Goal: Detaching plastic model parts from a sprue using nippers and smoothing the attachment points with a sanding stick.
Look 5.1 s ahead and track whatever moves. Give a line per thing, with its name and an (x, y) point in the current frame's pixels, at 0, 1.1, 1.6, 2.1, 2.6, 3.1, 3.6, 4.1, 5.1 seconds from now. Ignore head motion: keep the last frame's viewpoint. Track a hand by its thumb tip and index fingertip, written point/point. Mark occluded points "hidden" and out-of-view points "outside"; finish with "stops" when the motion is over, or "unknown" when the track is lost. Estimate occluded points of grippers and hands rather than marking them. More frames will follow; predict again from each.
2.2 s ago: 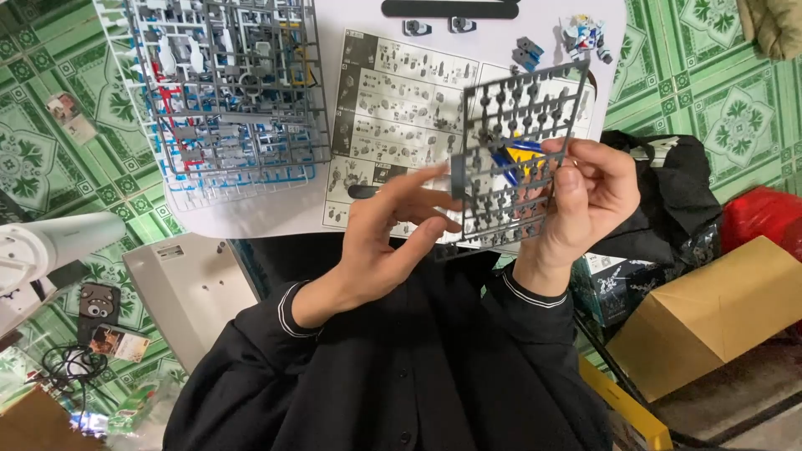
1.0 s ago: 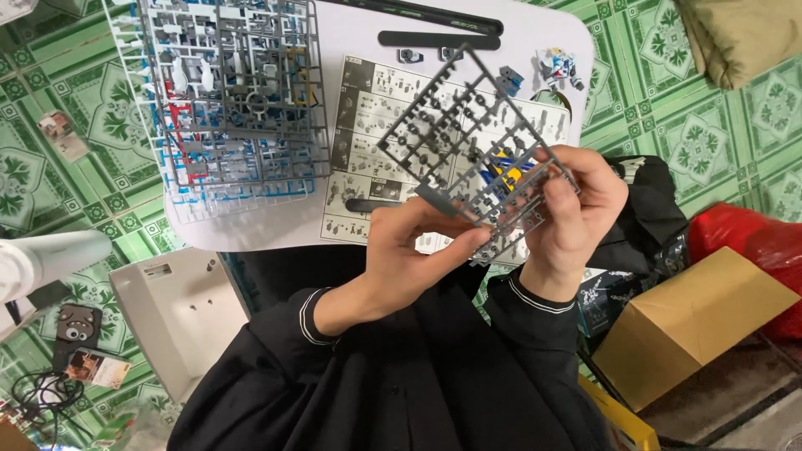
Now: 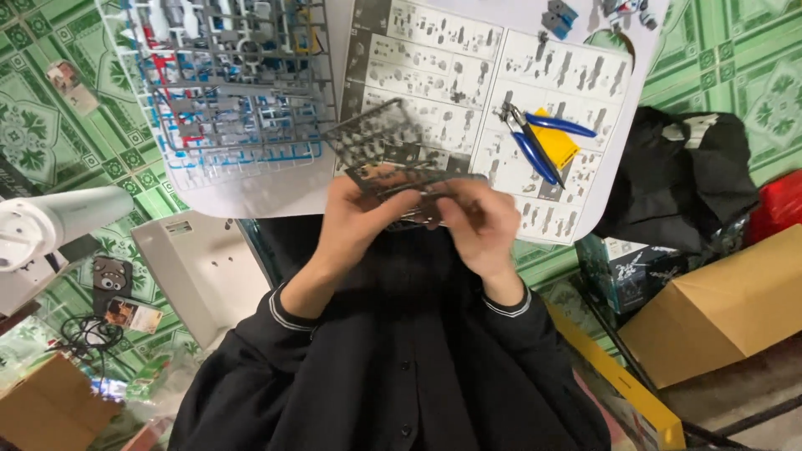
small dark grey plastic sprue: (399, 167) (421, 163) (428, 156) (425, 159) (438, 155) (437, 154) (448, 145) (448, 142) (437, 144)
left hand: (415, 197)/(419, 183) (453, 189)/(451, 189) (446, 183)/(444, 177) (441, 181)/(440, 176) (439, 184)/(439, 174) (439, 182)/(443, 176) (429, 158)/(441, 171) (436, 174)/(440, 166) (431, 168)/(436, 163)
right hand: (441, 196)/(439, 192) (461, 200)/(464, 188) (468, 185)/(467, 178) (459, 185)/(458, 180) (462, 183)/(457, 175) (454, 179)/(453, 179) (463, 173)/(468, 183) (457, 170)/(462, 174) (448, 161)/(451, 160)

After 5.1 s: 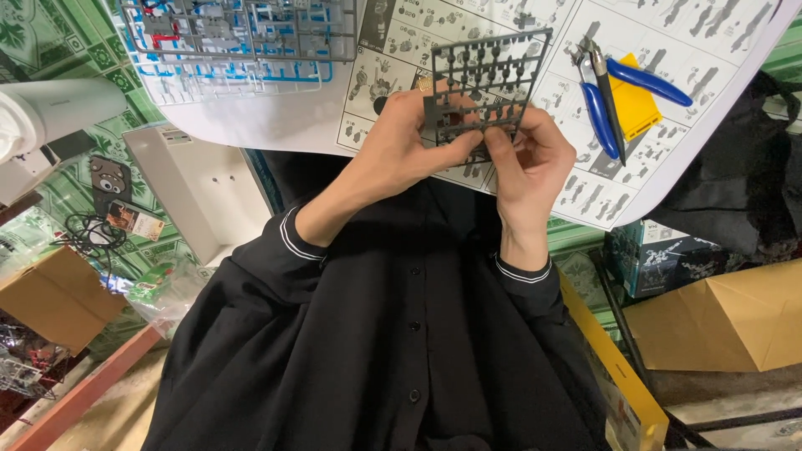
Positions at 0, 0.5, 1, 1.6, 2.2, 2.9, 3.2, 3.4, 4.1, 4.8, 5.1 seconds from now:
small dark grey plastic sprue: (480, 103) (487, 94) (483, 98) (488, 95) (487, 83) (474, 85) (477, 85) (484, 81) (494, 71) (473, 89) (474, 93)
left hand: (468, 134)/(475, 129) (479, 130)/(491, 111) (470, 132)/(481, 117) (475, 124)/(475, 119) (478, 120)/(475, 118) (473, 129)/(462, 123) (475, 130)/(466, 118) (464, 129)/(469, 111) (471, 133)/(481, 110) (472, 140)/(474, 125) (475, 142)/(473, 124)
right hand: (489, 126)/(492, 124) (498, 121)/(499, 115) (493, 121)/(503, 117) (499, 120)/(505, 118) (501, 122)/(507, 106) (494, 129)/(509, 107) (495, 130)/(508, 115) (499, 130)/(514, 114) (505, 134)/(521, 112) (497, 136)/(511, 116) (496, 136)/(512, 119)

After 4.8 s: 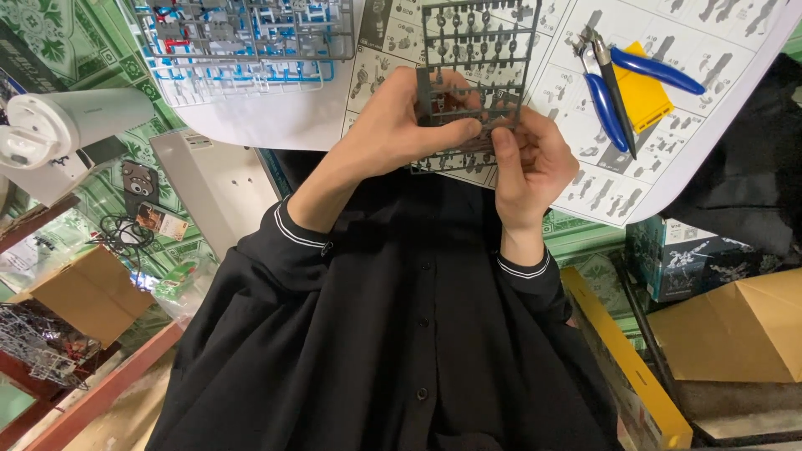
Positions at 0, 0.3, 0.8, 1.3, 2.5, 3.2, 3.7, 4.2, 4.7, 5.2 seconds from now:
small dark grey plastic sprue: (474, 85) (475, 89) (479, 87) (497, 81) (604, 104) (608, 106) (589, 101) (552, 96) (533, 98) (506, 88)
left hand: (471, 134)/(474, 120) (475, 136)/(473, 119) (480, 132)/(472, 120) (487, 132)/(479, 120) (521, 190)/(529, 168) (525, 195)/(515, 169) (526, 188)/(503, 163) (514, 174)/(530, 137) (511, 160)/(505, 136) (508, 143)/(489, 136)
right hand: (500, 132)/(514, 113) (500, 133)/(515, 115) (499, 132)/(515, 113) (516, 135)/(528, 117) (577, 201)/(576, 185) (574, 194)/(575, 189) (560, 185)/(560, 172) (558, 167)/(558, 154) (541, 154)/(541, 147) (529, 136)/(524, 135)

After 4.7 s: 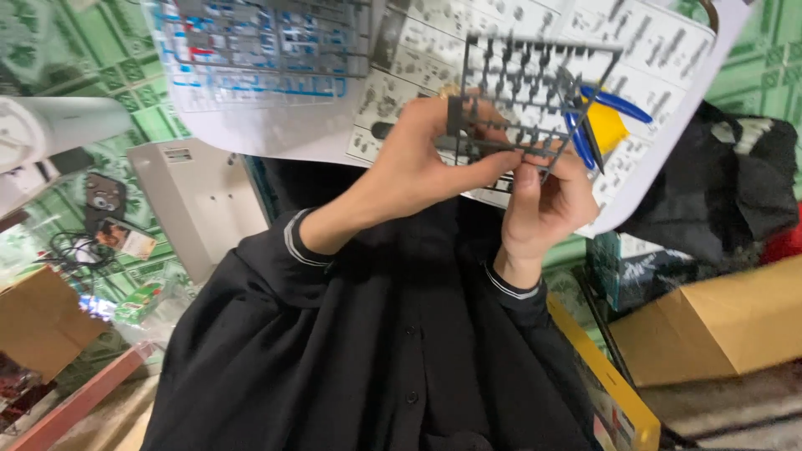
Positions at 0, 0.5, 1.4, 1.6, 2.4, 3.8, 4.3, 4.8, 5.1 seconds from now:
small dark grey plastic sprue: (523, 118) (497, 109) (510, 117) (512, 113) (499, 113) (492, 86) (495, 90) (499, 88) (520, 80)
left hand: (508, 167)/(503, 147) (502, 155)/(485, 149) (505, 154)/(499, 139) (509, 157)/(501, 137) (514, 149)/(507, 137) (495, 127)/(488, 123) (501, 128)/(495, 122) (507, 127)/(502, 119) (491, 93)/(498, 120)
right hand: (526, 167)/(527, 160) (514, 152)/(509, 151) (514, 145)/(516, 147) (527, 142)/(521, 151) (549, 144)/(515, 148) (539, 126)/(510, 124) (545, 134)/(513, 129) (551, 126)/(520, 124) (557, 116)/(522, 116)

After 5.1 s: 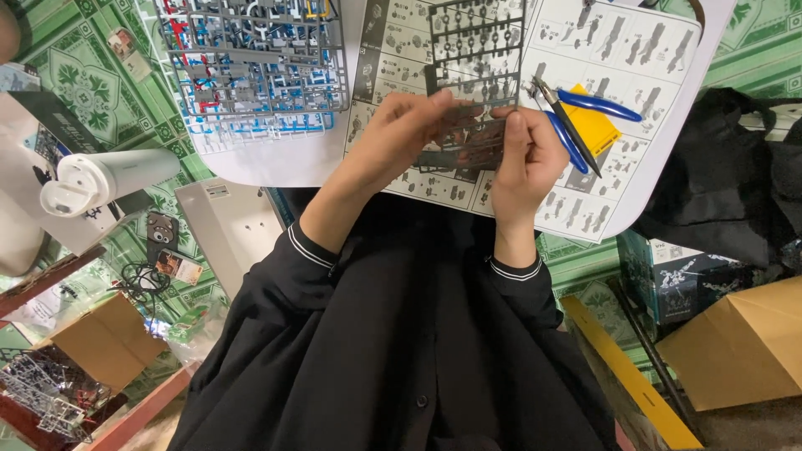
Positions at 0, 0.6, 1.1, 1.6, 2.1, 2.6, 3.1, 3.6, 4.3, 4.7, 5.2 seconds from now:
small dark grey plastic sprue: (475, 83) (497, 79) (533, 82) (542, 83) (475, 105) (452, 120) (448, 118) (444, 113) (438, 120) (445, 100) (457, 120)
left hand: (449, 98)/(465, 123) (436, 101)/(467, 115) (510, 92)/(507, 67) (482, 54)/(495, 32) (451, 144)/(455, 139) (433, 157)/(436, 147) (433, 153)/(433, 147) (433, 155)/(434, 124) (426, 150)/(422, 150) (429, 139)/(436, 124) (433, 157)/(433, 151)
right hand: (512, 112)/(485, 116) (538, 116)/(511, 119) (566, 129)/(541, 125) (571, 131)/(546, 127) (477, 138)/(473, 138) (452, 147)/(457, 139) (444, 142)/(451, 134) (451, 145)/(462, 121) (446, 145)/(454, 125) (461, 132)/(499, 108) (450, 143)/(454, 144)

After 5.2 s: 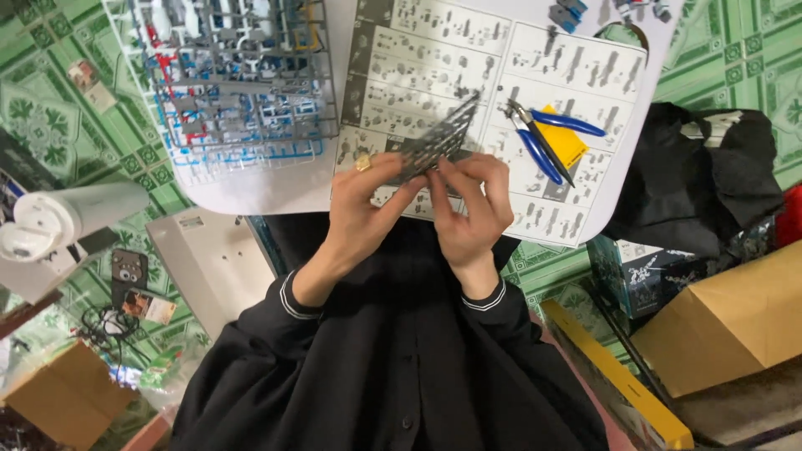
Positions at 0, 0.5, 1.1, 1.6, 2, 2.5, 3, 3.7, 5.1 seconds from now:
small dark grey plastic sprue: (439, 140) (436, 154) (442, 155) (411, 152) (404, 156) (416, 164) (422, 167) (413, 159) (422, 170)
left hand: (419, 175)/(419, 170) (427, 188)/(429, 185) (426, 192)/(419, 193) (409, 184)/(413, 171) (415, 189)/(415, 173) (415, 193)/(417, 188) (419, 200)/(418, 193) (422, 196)/(419, 187) (421, 190)/(422, 183)
right hand: (433, 162)/(438, 163) (437, 170)/(445, 170) (434, 176)/(442, 171) (419, 175)/(423, 173) (425, 177)/(426, 176) (424, 185)/(431, 186) (424, 185)/(435, 179) (438, 186)/(454, 163) (432, 189)/(452, 162)

